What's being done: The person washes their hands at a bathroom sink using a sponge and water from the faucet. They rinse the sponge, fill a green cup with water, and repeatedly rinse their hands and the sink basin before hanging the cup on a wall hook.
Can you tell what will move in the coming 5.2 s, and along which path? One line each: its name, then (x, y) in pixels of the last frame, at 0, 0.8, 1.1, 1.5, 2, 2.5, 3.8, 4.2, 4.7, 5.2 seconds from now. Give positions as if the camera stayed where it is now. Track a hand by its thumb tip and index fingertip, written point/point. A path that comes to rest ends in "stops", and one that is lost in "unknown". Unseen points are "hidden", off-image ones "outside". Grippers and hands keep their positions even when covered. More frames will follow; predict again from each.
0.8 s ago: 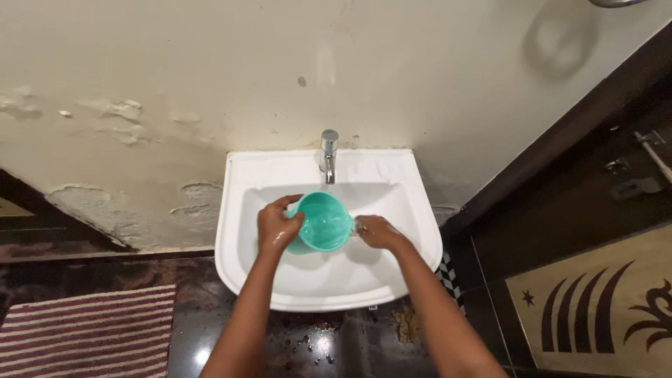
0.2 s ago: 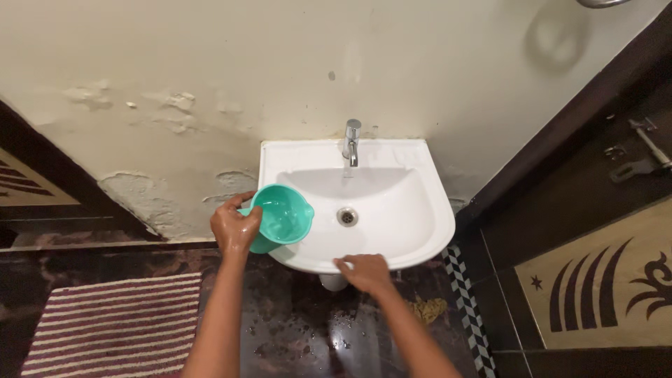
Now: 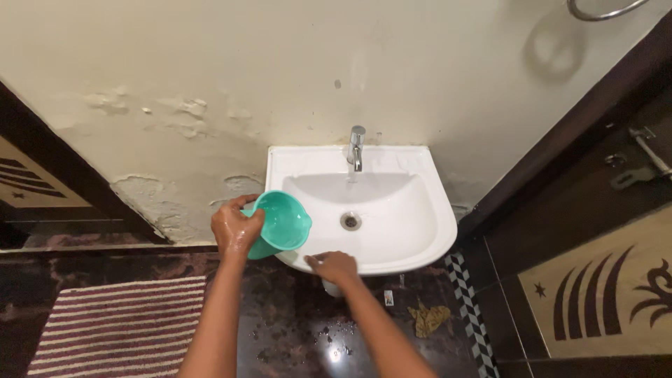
green plastic mug: (277, 224) (317, 204) (377, 231) (401, 237) (417, 203) (397, 180) (381, 167) (341, 180) (395, 170) (469, 158)
left hand: (259, 209)/(256, 196) (296, 193)/(289, 185) (329, 213)/(330, 212) (348, 226)/(351, 218) (298, 238)/(294, 217) (296, 238)/(291, 217) (300, 232)/(295, 209) (294, 244)/(285, 222) (308, 227)/(300, 203) (354, 189)/(346, 161)
right hand: (308, 260)/(315, 259) (347, 226)/(332, 210) (392, 222)/(382, 223) (392, 224)/(387, 222) (414, 196)/(409, 196) (405, 179)/(400, 178) (385, 172)/(381, 169) (347, 187)/(345, 182) (401, 174)/(399, 168) (475, 162)/(473, 156)

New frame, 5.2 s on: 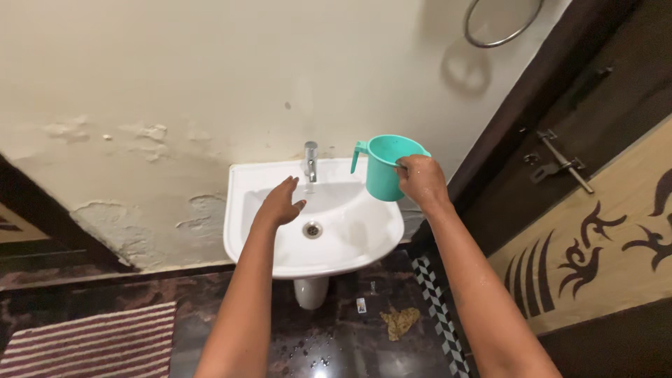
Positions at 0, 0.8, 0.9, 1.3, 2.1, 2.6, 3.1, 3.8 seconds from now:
green plastic mug: (393, 167) (513, 80) (521, 69) (507, 60) (482, 76) (474, 77) stops
left hand: (303, 202)/(296, 177) (402, 140)/(397, 109) (410, 134)/(406, 102) (399, 136)/(396, 105) (377, 147)/(373, 118) (356, 166)/(349, 137) (315, 192)/(307, 160) (288, 214)/(280, 179)
right hand: (400, 170)/(398, 165) (509, 93)/(515, 87) (514, 83)/(522, 77) (500, 67)/(508, 65) (476, 91)/(479, 82) (415, 144)/(423, 112) (349, 181)/(356, 154) (342, 198)/(352, 172)

